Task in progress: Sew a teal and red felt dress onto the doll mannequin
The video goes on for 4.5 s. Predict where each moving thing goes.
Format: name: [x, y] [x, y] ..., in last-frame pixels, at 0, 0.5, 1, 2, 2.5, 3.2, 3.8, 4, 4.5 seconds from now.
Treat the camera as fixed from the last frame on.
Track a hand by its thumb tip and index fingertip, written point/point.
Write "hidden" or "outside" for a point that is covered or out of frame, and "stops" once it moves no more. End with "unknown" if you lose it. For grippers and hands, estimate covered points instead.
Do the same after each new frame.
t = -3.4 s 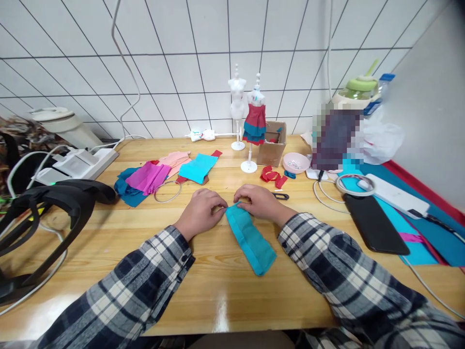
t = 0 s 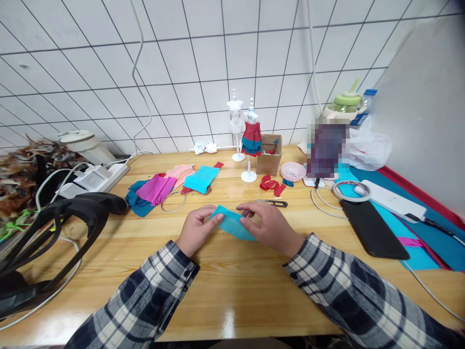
teal fabric strip: [234, 224] [237, 234] [249, 236] [230, 251] [243, 262] [214, 273] [222, 237] [224, 219] [228, 198]
doll mannequin in red and teal dress: [251, 140] [251, 140] [250, 137] [220, 186] [222, 180] stops
left hand: [225, 214]/[226, 217] [223, 177]/[218, 161] [265, 123]/[241, 107] [220, 174]/[212, 141] [178, 290]/[205, 225] [203, 242]/[206, 215] [200, 229]/[203, 230] [183, 222]/[191, 216] [185, 239]/[196, 245]
right hand: [241, 220]/[238, 212] [248, 224]/[241, 222] [248, 224]/[244, 223] [232, 238]/[230, 246] [254, 248]/[248, 254] [232, 301]/[227, 304] [251, 231]/[234, 217] [252, 207]/[232, 197] [271, 165]/[269, 167]

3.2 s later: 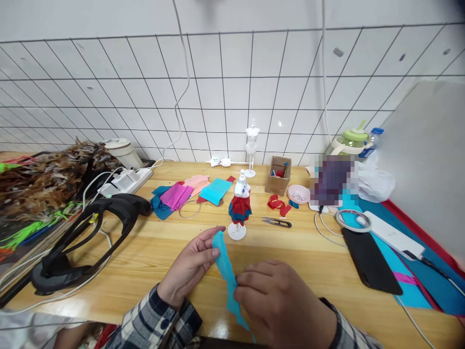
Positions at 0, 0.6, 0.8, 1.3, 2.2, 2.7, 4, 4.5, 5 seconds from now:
teal fabric strip: [230, 279] [238, 251] [242, 237] [247, 221] [244, 216] [243, 221] [230, 243] [222, 242] [224, 242]
left hand: [222, 252]/[224, 229] [222, 241]/[222, 242] [211, 235]/[217, 231] [214, 250]/[222, 256] [204, 213]/[200, 208] [201, 213]/[199, 209] [198, 226]/[196, 224] [196, 230]/[195, 230] [200, 232]/[197, 231]
right hand: [243, 303]/[239, 305] [261, 249]/[248, 235] [264, 229]/[249, 219] [282, 197]/[281, 199] [281, 204]/[272, 196] [282, 203]/[269, 199] [257, 243]/[247, 236] [250, 242]/[248, 233] [251, 242]/[246, 230]

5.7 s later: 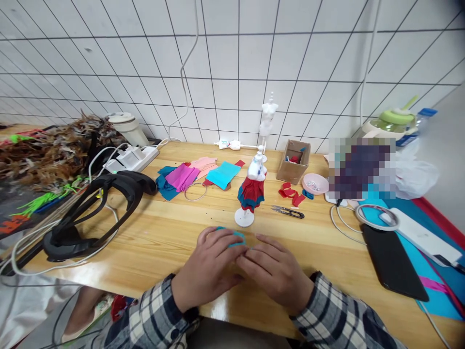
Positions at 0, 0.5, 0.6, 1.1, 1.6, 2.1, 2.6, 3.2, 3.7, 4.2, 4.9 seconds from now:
teal fabric strip: [234, 237] [248, 240] [250, 243] [247, 242] [249, 241] [250, 241] [250, 239] [247, 240] [246, 241] [248, 240] [250, 248]
left hand: [241, 271]/[247, 251] [257, 223]/[257, 224] [260, 226]/[258, 228] [254, 225]/[254, 229] [255, 221]/[254, 230] [256, 223]/[255, 227] [254, 221]/[253, 227] [253, 221]/[251, 228] [255, 225]/[252, 225] [252, 223]/[251, 225] [255, 232]/[251, 235]
right hand: [247, 267]/[235, 265] [260, 221]/[258, 221] [260, 223]/[257, 223] [261, 227]/[257, 225] [263, 229]/[256, 227] [264, 225]/[254, 220] [259, 224]/[261, 227] [258, 225]/[257, 224] [258, 227]/[257, 225] [259, 226]/[257, 227] [258, 231]/[257, 231]

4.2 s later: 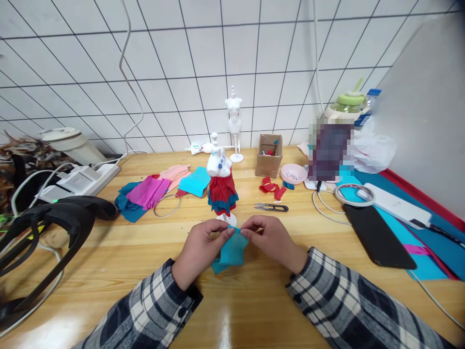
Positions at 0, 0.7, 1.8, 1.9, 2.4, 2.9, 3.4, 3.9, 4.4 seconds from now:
teal fabric strip: [231, 251] [235, 260] [227, 249] [227, 249] [232, 252] [233, 252] [232, 254] [223, 249] [211, 257]
doll mannequin in red and teal dress: [221, 186] [221, 186] [221, 186] [221, 186] [221, 186] [221, 186] [221, 186] [221, 186] [217, 175]
left hand: [233, 231]/[233, 232] [238, 239]/[236, 244] [233, 229]/[231, 235] [232, 230]/[231, 236] [238, 236]/[236, 238] [236, 233]/[234, 238] [238, 236]/[237, 231] [227, 227]/[226, 228] [219, 231]/[218, 233]
right hand: [241, 232]/[240, 233] [241, 238]/[240, 238] [244, 228]/[238, 231] [245, 225]/[237, 229] [241, 235]/[242, 239] [241, 235]/[240, 237] [241, 237]/[241, 239] [246, 234]/[245, 236] [223, 210]/[224, 210]

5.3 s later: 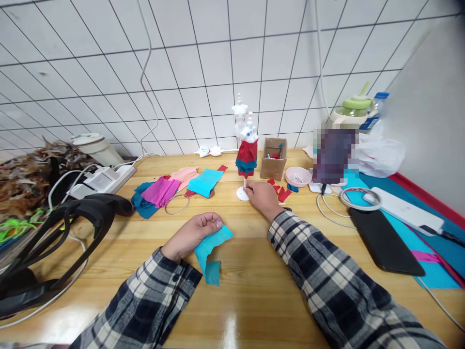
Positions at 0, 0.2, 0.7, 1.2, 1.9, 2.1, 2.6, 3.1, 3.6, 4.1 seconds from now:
teal fabric strip: [209, 250] [208, 253] [210, 273] [219, 236] [230, 215] stops
thin white tape roll: [177, 205] [177, 205] [177, 205] [177, 205] [177, 205] [177, 205] [180, 209] [231, 216] [230, 220] [227, 220]
left hand: [226, 225]/[222, 227] [228, 226]/[226, 227] [235, 267]/[245, 229] [221, 238]/[232, 212] [236, 236]/[239, 228] [219, 215]/[219, 213] [183, 215]/[178, 217] [236, 234]/[237, 222] [235, 236]/[239, 219] [234, 233]/[236, 217]
right hand: [245, 188]/[246, 190] [247, 189]/[247, 188] [242, 252]/[224, 254] [249, 231]/[242, 235] [255, 233]/[244, 233] [254, 231]/[243, 230] [255, 223]/[245, 224] [236, 233]/[237, 220] [241, 230]/[237, 220] [241, 230]/[237, 216]

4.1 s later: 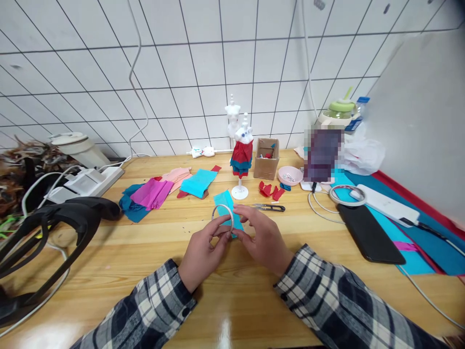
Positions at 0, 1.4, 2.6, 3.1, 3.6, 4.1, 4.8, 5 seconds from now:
teal fabric strip: [227, 211] [227, 211] [227, 211] [226, 220] stops
thin white tape roll: [222, 220] [223, 221] [170, 209] stops
left hand: [229, 233]/[231, 217] [222, 226]/[222, 234] [226, 227]/[229, 226] [233, 240]/[233, 231] stops
right hand: [236, 230]/[232, 215] [242, 225]/[240, 230] [246, 231]/[247, 232] [242, 236]/[242, 237] [244, 233]/[245, 237] [242, 235]/[244, 240] [244, 232]/[245, 237] [244, 230]/[245, 235]

